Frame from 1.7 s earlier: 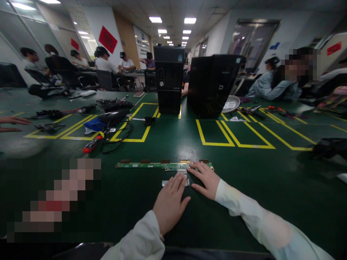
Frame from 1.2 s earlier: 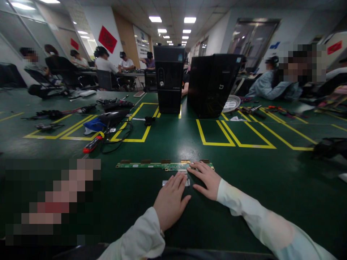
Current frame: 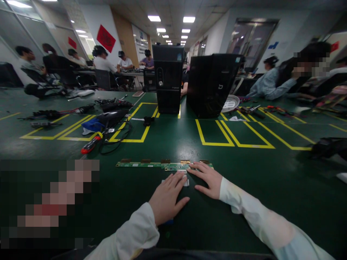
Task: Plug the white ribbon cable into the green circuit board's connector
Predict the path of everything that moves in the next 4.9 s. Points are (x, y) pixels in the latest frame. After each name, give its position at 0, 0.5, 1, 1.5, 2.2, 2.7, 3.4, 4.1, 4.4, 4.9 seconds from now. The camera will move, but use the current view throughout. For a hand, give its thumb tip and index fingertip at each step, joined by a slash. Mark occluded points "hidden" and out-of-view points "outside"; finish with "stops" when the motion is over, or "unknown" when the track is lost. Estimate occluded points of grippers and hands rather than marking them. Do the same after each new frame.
long green circuit board: (165, 166) (165, 167) (162, 167) (161, 168) (224, 172) (288, 178) (294, 174) (301, 169) stops
white ribbon cable with blue end: (169, 186) (169, 191) (169, 191) (169, 192) (220, 191) (266, 176) (271, 175) (278, 174) (236, 173) (150, 197)
left hand: (188, 198)/(188, 178) (164, 195)/(167, 179) (143, 200)/(147, 185) stops
right hand: (196, 187)/(188, 170) (195, 184)/(189, 170) (198, 176)/(186, 171) (187, 189)/(180, 175) (243, 203)/(237, 185) (285, 193)/(289, 185) unknown

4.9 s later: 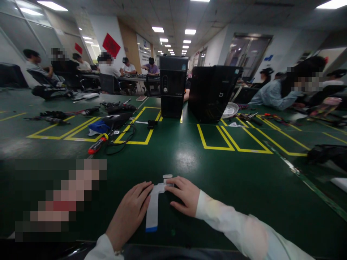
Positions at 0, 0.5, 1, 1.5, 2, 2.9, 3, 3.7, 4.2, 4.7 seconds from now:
long green circuit board: (297, 172) (297, 172) (300, 174) (293, 172) (264, 178) (199, 167) (187, 167) (168, 166) stops
white ribbon cable with blue end: (155, 197) (156, 198) (156, 198) (156, 198) (156, 198) (156, 198) (156, 198) (156, 198) (159, 197) (167, 189)
left hand: (150, 197)/(154, 186) (150, 198)/(155, 188) (150, 199)/(154, 188) (150, 199)/(155, 188) (150, 199)/(154, 188) (151, 198)/(155, 188) (151, 198)/(155, 188) (151, 198)/(155, 189) (172, 199)/(175, 184) (191, 195)/(188, 180)
right hand: (173, 205)/(166, 189) (175, 207)/(167, 190) (266, 163)/(276, 163) (287, 173)/(293, 176) (275, 195)/(273, 184) (223, 183)/(218, 172) (213, 182)/(208, 171) (194, 182)/(189, 170) stops

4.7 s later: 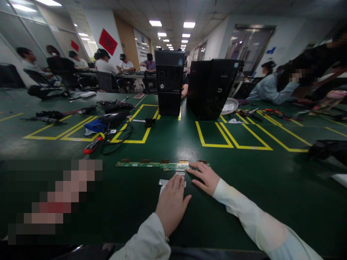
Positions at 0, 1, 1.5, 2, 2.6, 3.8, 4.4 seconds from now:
long green circuit board: (163, 166) (164, 166) (164, 166) (163, 165) (164, 165) (165, 166) (165, 173)
white ribbon cable with blue end: (164, 188) (165, 189) (165, 189) (165, 189) (164, 189) (167, 187) (169, 202)
left hand: (189, 194)/(185, 179) (188, 189)/(184, 176) (188, 188)/(185, 176) (189, 187)/(185, 175) (188, 186)/(184, 174) (185, 190)/(182, 174) (142, 207)/(144, 191)
right hand: (193, 180)/(187, 170) (194, 181)/(187, 170) (194, 181)/(187, 170) (194, 181)/(187, 170) (195, 181)/(187, 170) (195, 183)/(187, 171) (200, 191)/(191, 179)

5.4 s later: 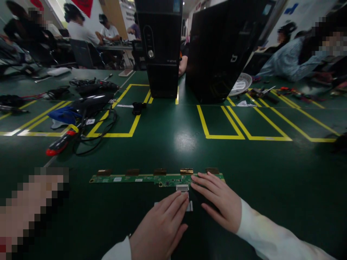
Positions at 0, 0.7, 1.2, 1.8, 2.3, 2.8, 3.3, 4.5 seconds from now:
long green circuit board: (158, 178) (158, 176) (158, 175) (157, 175) (158, 177) (156, 193) (148, 237) (187, 217)
white ribbon cable with blue end: (169, 211) (168, 212) (167, 211) (167, 211) (167, 211) (166, 221) (164, 222) (193, 225)
left hand: (186, 224)/(191, 200) (187, 228)/(191, 200) (184, 226)/(191, 199) (184, 225)/(192, 197) (186, 226)/(192, 198) (177, 208)/(187, 192) (132, 221)/(139, 202) (122, 225)/(128, 204)
right hand: (205, 203)/(192, 186) (205, 205)/(191, 186) (206, 206)/(193, 186) (206, 207)/(193, 186) (206, 207)/(192, 186) (204, 201)/(192, 185) (203, 197)/(192, 186) (220, 230)/(208, 204)

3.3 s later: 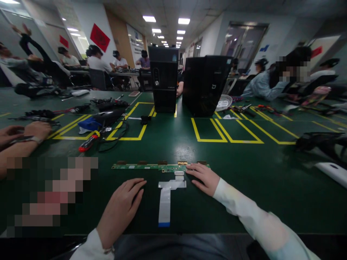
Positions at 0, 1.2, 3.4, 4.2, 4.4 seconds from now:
long green circuit board: (161, 168) (180, 169) (283, 157) (276, 153) (276, 153)
white ribbon cable with blue end: (165, 194) (187, 197) (263, 161) (170, 172) (158, 182)
left hand: (144, 191)/(148, 181) (136, 196)/(139, 185) (136, 196)/(139, 184) (136, 196)/(138, 183) (135, 195)/(136, 181)
right hand: (194, 180)/(186, 173) (207, 202)/(198, 184) (271, 165)/(272, 161) (182, 172)/(177, 162) (172, 179)/(166, 167)

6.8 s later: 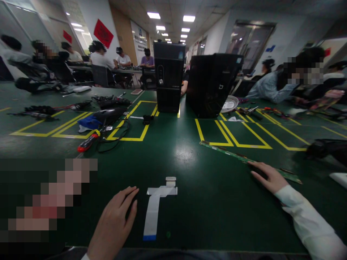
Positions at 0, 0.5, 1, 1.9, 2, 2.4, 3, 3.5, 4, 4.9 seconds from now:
long green circuit board: (245, 160) (202, 161) (171, 166) (167, 166) (167, 166) (167, 163) (167, 162) (167, 163) (166, 163) (167, 160)
white ribbon cable with blue end: (154, 201) (154, 201) (154, 201) (157, 197) (163, 196) (171, 194) (171, 192) (172, 192) (171, 192) (170, 188)
left hand: (136, 203)/(138, 190) (136, 203)/(138, 190) (136, 203)/(138, 190) (171, 199)/(177, 185) (176, 201)/(183, 185) (188, 190)/(190, 183) (188, 196)/(189, 181) (189, 195)/(188, 180) (188, 195)/(188, 180) (187, 192)/(188, 177)
right hand: (252, 172)/(248, 162) (213, 177)/(207, 166) (185, 184)/(178, 171) (198, 179)/(191, 168) (196, 177)/(191, 168) (195, 175)/(188, 169) (196, 177)/(188, 169) (196, 177)/(188, 169) (196, 178)/(188, 169) (198, 180)/(189, 168)

